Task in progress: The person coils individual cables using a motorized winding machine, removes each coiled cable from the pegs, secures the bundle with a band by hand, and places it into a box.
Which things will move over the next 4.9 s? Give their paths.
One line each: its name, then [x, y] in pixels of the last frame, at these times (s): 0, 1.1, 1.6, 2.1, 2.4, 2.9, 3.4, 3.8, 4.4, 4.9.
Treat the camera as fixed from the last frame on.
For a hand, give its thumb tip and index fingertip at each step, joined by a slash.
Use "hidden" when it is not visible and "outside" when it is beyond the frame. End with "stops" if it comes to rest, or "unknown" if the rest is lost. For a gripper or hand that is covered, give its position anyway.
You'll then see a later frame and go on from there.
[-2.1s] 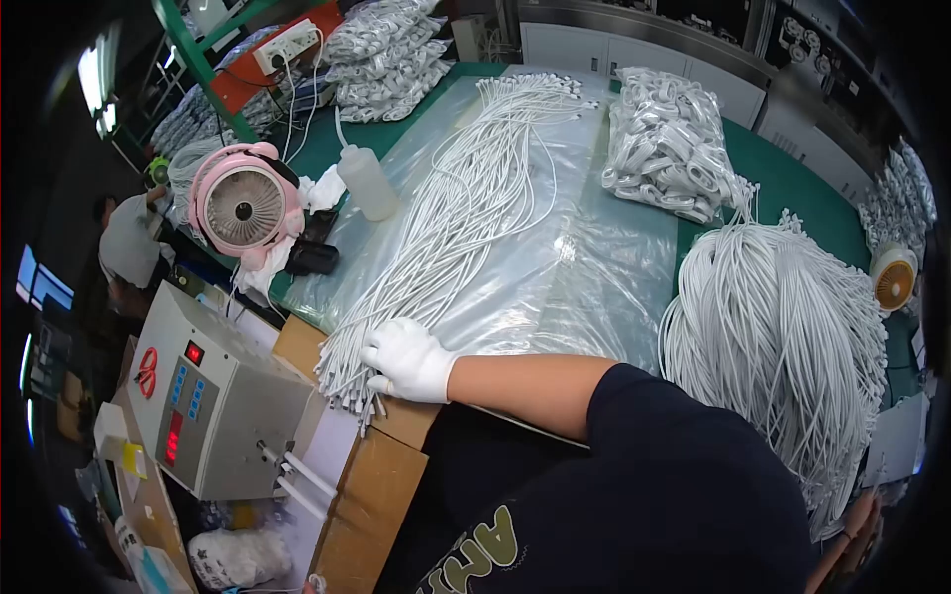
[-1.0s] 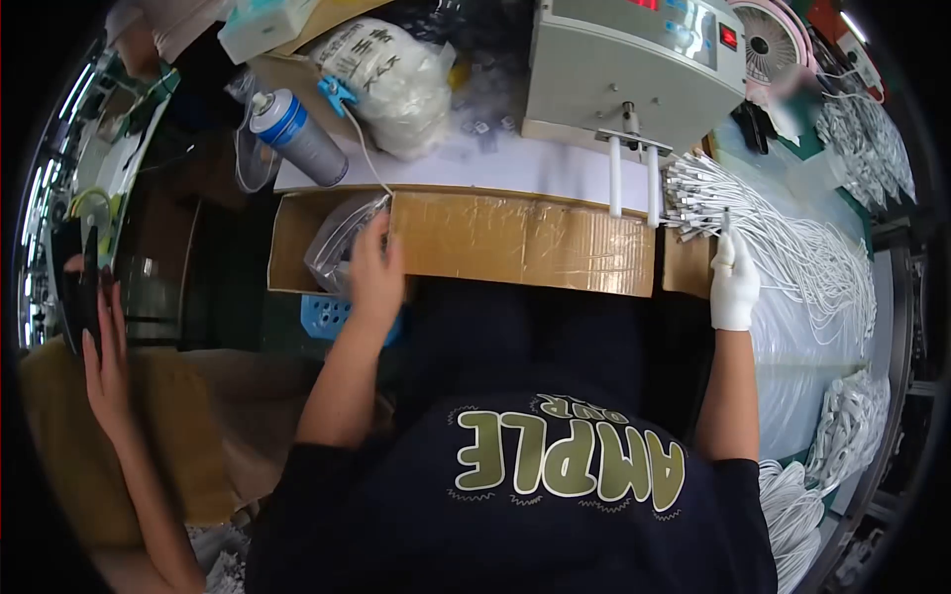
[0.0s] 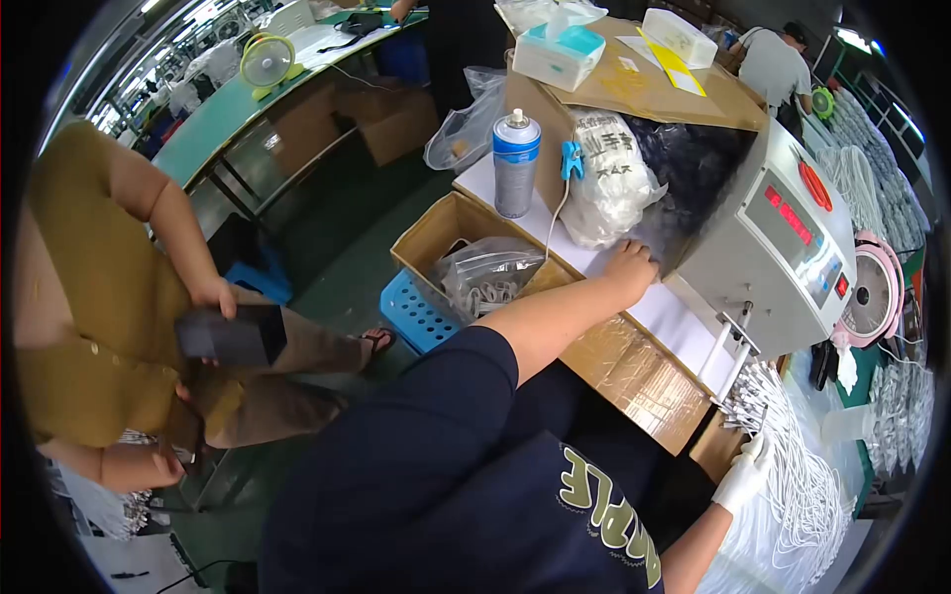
white cable: hidden [742, 359] [731, 364] [710, 405] [695, 431] [665, 444] [663, 440] [660, 394] [518, 267] hidden
small clear plastic band: hidden [637, 316] [668, 322] [749, 361] [716, 405] [666, 438] [661, 412] [655, 388] [514, 268] hidden
left hand: [652, 280]/[650, 272] [638, 326]/[644, 305] [668, 334]/[677, 314] [749, 370]/[751, 361] [710, 412]/[720, 413] [662, 441]/[684, 437] [656, 440]/[674, 427] [660, 404]/[665, 389] [514, 279]/[516, 258] [514, 253]/[522, 243]
right hand: [758, 437]/[760, 429] [751, 386]/[750, 395] [732, 393]/[738, 376] [712, 347]/[714, 331] [689, 430]/[689, 426] [646, 453]/[650, 447] [644, 435]/[663, 425] [669, 403]/[675, 385] [761, 426]/[770, 422] [767, 435]/[773, 429]

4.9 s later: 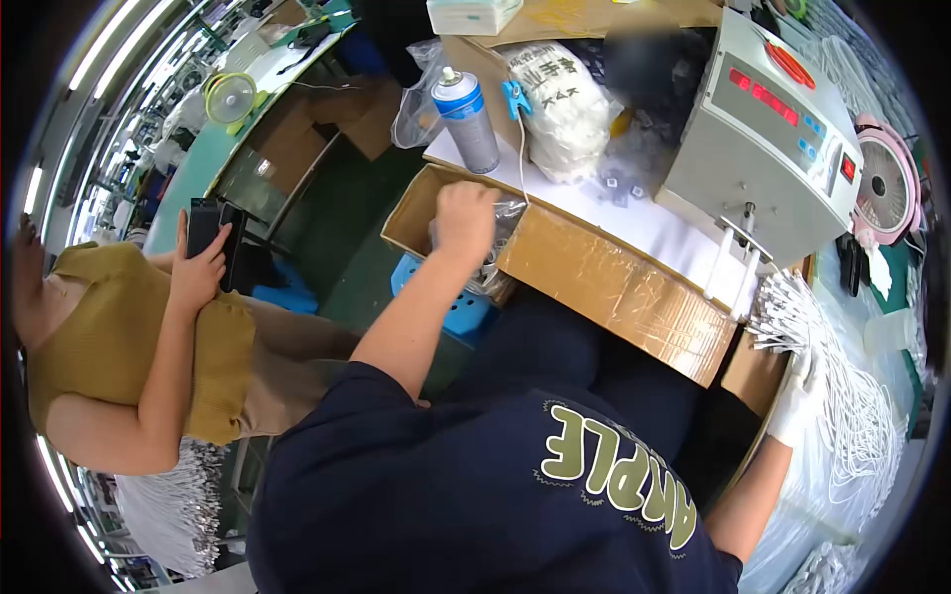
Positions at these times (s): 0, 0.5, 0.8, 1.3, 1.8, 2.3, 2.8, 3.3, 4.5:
white cable: hidden hidden hidden hidden hidden [786, 352] [762, 284] [766, 280] [711, 344]
small clear plastic band: hidden hidden hidden hidden [654, 188] [651, 219] [617, 240] [624, 252] [721, 329]
left hand: [488, 206]/[495, 195] [640, 207]/[637, 187] [638, 213]/[634, 199] [642, 217]/[643, 206] [650, 200]/[653, 185] [657, 235]/[653, 205] [622, 252]/[624, 229] [629, 263]/[633, 241] [711, 339]/[731, 333]
right hand: [804, 353]/[809, 346] [791, 350]/[795, 342] [789, 350]/[793, 339] [786, 350]/[788, 341] [781, 348]/[784, 339] [789, 351]/[790, 345] [777, 300]/[780, 305] [784, 316]/[790, 322] [694, 359]/[706, 347]

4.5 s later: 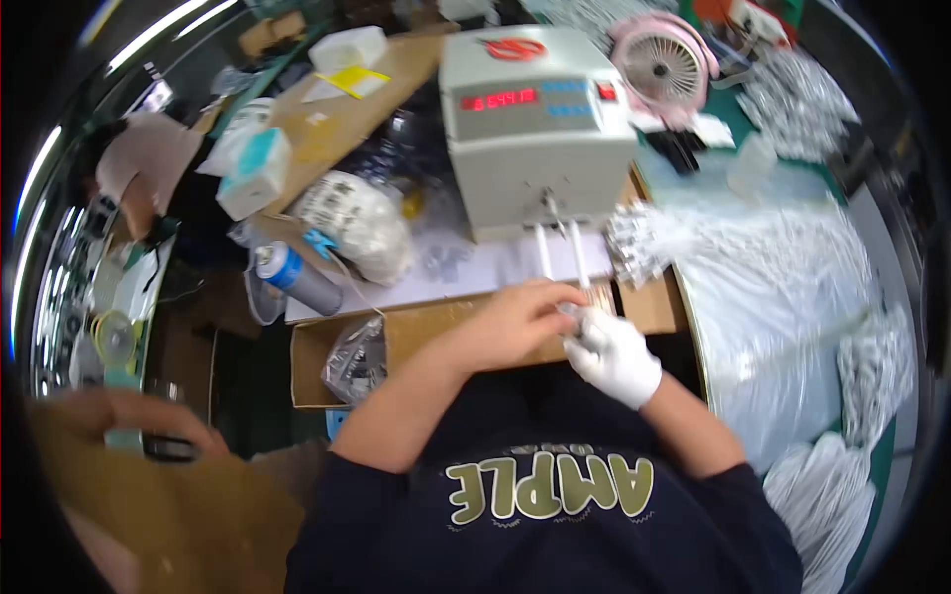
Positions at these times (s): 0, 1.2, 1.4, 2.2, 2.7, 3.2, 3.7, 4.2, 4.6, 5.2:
white cable: [574, 324] [543, 345] [528, 352] hidden hidden hidden hidden hidden hidden hidden
white cable: hidden hidden hidden hidden [574, 233] [581, 246] [570, 250] [586, 319] [578, 347] [559, 352]
small clear plastic band: [568, 309] [537, 342] [523, 351] hidden hidden hidden hidden hidden hidden hidden
small clear plastic band: hidden hidden hidden hidden hidden [461, 248] [568, 205] [578, 294] [575, 344] [553, 346]
left hand: [564, 322]/[580, 305] [533, 348]/[535, 330] [540, 347]/[550, 338] [459, 280]/[451, 268] [471, 270]/[467, 254] [464, 256]/[456, 236] [574, 211]/[568, 192] [581, 301]/[591, 297] [568, 352]/[585, 330] [552, 353]/[559, 331]
right hand: [568, 344]/[572, 329] [542, 349]/[553, 330] [544, 346]/[544, 323] [663, 223]/[656, 214] [596, 235]/[603, 235] [604, 255]/[616, 255] [559, 246]/[550, 236] [570, 336]/[567, 321] [577, 351]/[585, 335] [550, 361]/[560, 343]

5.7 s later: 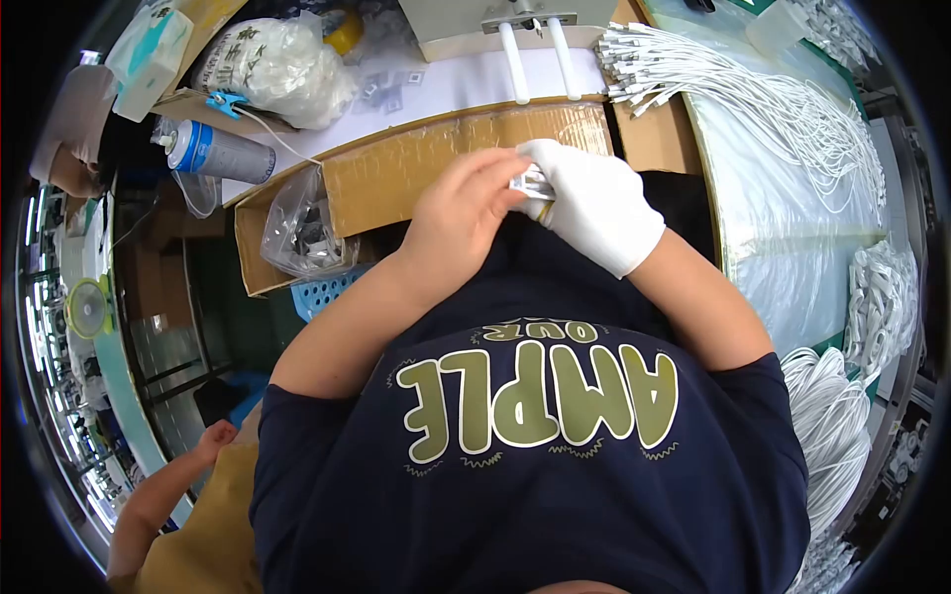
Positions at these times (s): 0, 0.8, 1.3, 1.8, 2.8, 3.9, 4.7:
white cable: [532, 183] [488, 203] [300, 218] hidden hidden hidden hidden
white cable: hidden hidden hidden [701, 55] [579, 49] [522, 45] [557, 194]
small clear plastic band: hidden hidden hidden hidden [442, 107] hidden [551, 192]
left hand: [519, 193]/[523, 160] [509, 196]/[528, 186] [304, 222]/[279, 204] [342, 151]/[335, 147] [441, 117]/[441, 93] [592, 64]/[588, 40] [551, 205]/[566, 173]
right hand: [522, 196]/[532, 169] [507, 202]/[504, 187] [676, 68]/[682, 56] [690, 65]/[704, 49] [623, 66]/[639, 69] [541, 52]/[516, 39] [542, 205]/[552, 187]

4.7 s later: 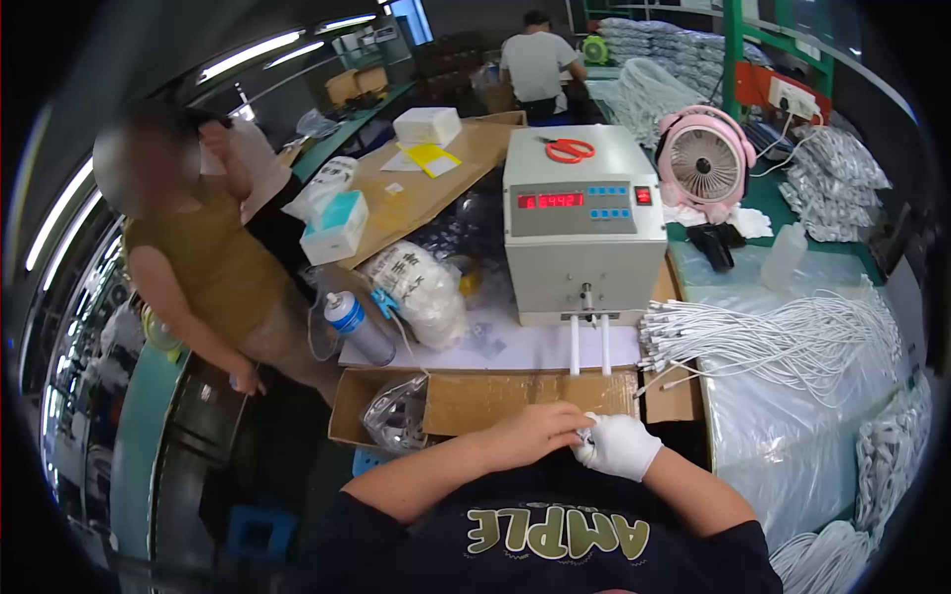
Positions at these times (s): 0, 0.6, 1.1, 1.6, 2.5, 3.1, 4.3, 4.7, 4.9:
white cable: [584, 435] [570, 452] [574, 454] [571, 434] hidden hidden hidden hidden hidden
left hand: [578, 441]/[591, 423] [569, 459]/[574, 439] [573, 463]/[575, 440] [585, 439]/[594, 430] [355, 328]/[358, 273] [321, 311]/[307, 300] unknown
right hand: [574, 442]/[584, 431] [561, 457]/[565, 443] [558, 453]/[566, 442] [588, 429]/[581, 406] [684, 347]/[679, 338] [681, 348]/[680, 335] [690, 347]/[694, 345] [702, 346]/[708, 344] [704, 347]/[709, 345]

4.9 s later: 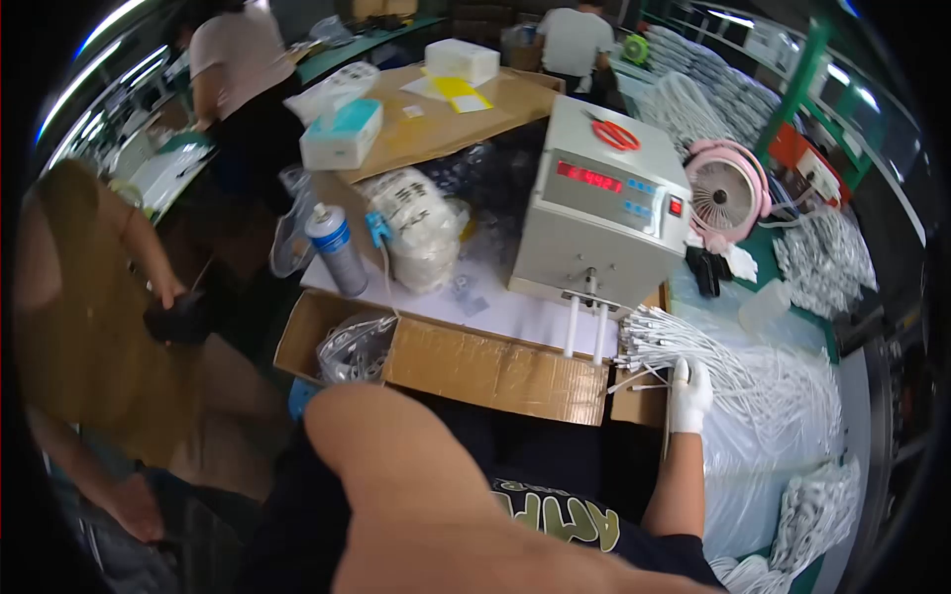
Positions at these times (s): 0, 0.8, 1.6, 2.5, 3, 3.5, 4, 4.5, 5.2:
white cable: hidden [636, 385] [652, 395] [649, 390] [611, 313] [604, 330] [598, 365] [591, 403] [545, 418]
small clear plastic band: hidden hidden [475, 313] [494, 321] [506, 342] [515, 331] [620, 308] [590, 380] hidden
left hand: outside [509, 331]/[509, 319] [483, 333]/[483, 316] [502, 319]/[500, 308] [500, 345]/[503, 326] [509, 337]/[512, 319] [617, 318]/[619, 299] [585, 384]/[600, 376] [547, 410]/[555, 393]
right hand: [681, 363]/[685, 361] [654, 391]/[663, 384] [666, 384]/[673, 387] [643, 375]/[650, 375] [611, 319]/[621, 323] [623, 348]/[630, 350] [592, 319]/[579, 307] [572, 402]/[581, 390] [533, 411]/[545, 394]

